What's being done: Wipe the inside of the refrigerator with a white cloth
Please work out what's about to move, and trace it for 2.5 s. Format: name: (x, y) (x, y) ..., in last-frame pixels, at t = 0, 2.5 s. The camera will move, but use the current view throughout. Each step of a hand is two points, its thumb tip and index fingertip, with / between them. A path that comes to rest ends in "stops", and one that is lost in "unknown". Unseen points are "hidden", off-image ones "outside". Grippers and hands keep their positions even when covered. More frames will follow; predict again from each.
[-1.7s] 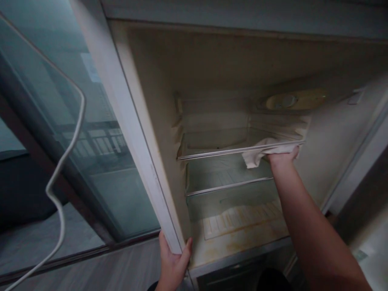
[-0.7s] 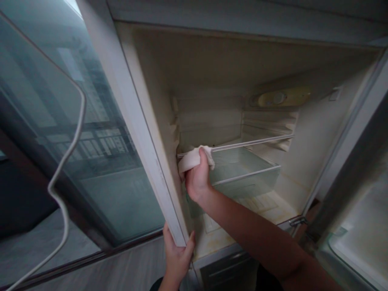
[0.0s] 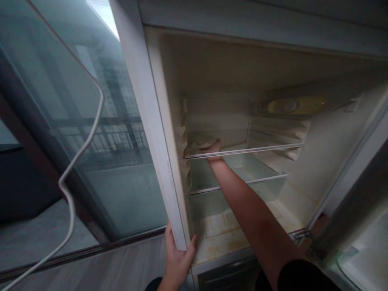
white cloth: (202, 146) (196, 170)
right hand: (218, 136)/(207, 128) (184, 169)/(179, 178)

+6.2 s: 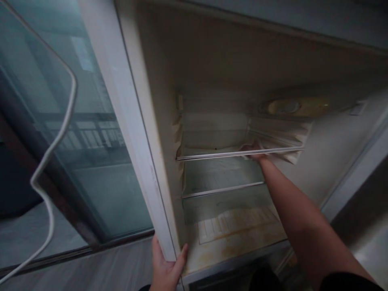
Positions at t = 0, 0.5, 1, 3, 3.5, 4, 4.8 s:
white cloth: (254, 164) (278, 175) (258, 181) hidden (229, 192) (280, 201) hidden
left hand: (182, 244)/(165, 229) (196, 276)/(176, 263) unknown

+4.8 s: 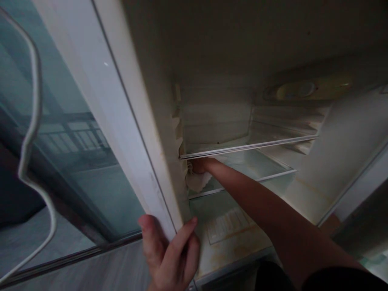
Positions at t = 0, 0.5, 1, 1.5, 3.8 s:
white cloth: hidden hidden (252, 160) (233, 176) hidden

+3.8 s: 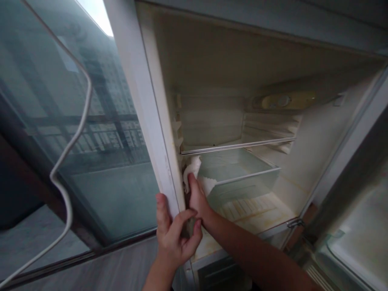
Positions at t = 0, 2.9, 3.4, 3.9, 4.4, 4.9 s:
white cloth: hidden (347, 119) (314, 132) (253, 189) (204, 181) (202, 184)

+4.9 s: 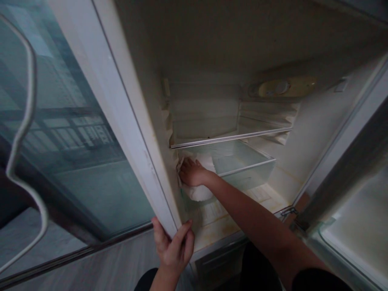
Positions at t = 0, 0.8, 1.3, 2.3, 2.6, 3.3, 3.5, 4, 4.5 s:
white cloth: (196, 178) (182, 192) (198, 220) (204, 218) (205, 215) (209, 218) (245, 207) (269, 194) (268, 198)
left hand: (184, 227)/(190, 225) (185, 228)/(184, 224) (188, 227)/(189, 218) (186, 227)/(192, 217) (187, 227)/(193, 219) (188, 226)/(191, 222) (188, 225)/(191, 224) (187, 226)/(191, 224) (189, 237)/(193, 234)
right hand: (179, 177)/(180, 175) (171, 201)/(173, 178) (191, 245)/(185, 227) (190, 247)/(189, 224) (190, 244)/(191, 225) (205, 250)/(202, 230) (243, 221)/(240, 206) (260, 203)/(260, 191) (259, 211)/(257, 198)

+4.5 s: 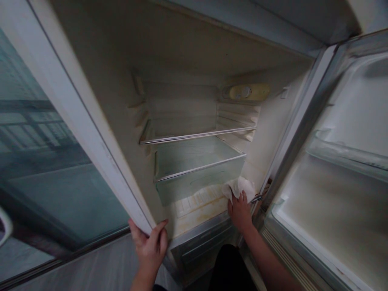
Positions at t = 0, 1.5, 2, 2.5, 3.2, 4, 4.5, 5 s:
white cloth: (239, 189) (206, 193) (212, 206) (219, 222) (247, 208) (183, 160) (175, 158) (215, 146)
clear plastic crisper drawer: (204, 179) (204, 179) (209, 191) (215, 206) stops
left hand: (162, 227)/(166, 224) (164, 238)/(170, 230) (167, 241)/(171, 233) (172, 238)/(162, 225) (165, 220)/(123, 209) (157, 215)/(126, 202) stops
right hand: (231, 201)/(230, 190) (216, 180)/(213, 179) unknown

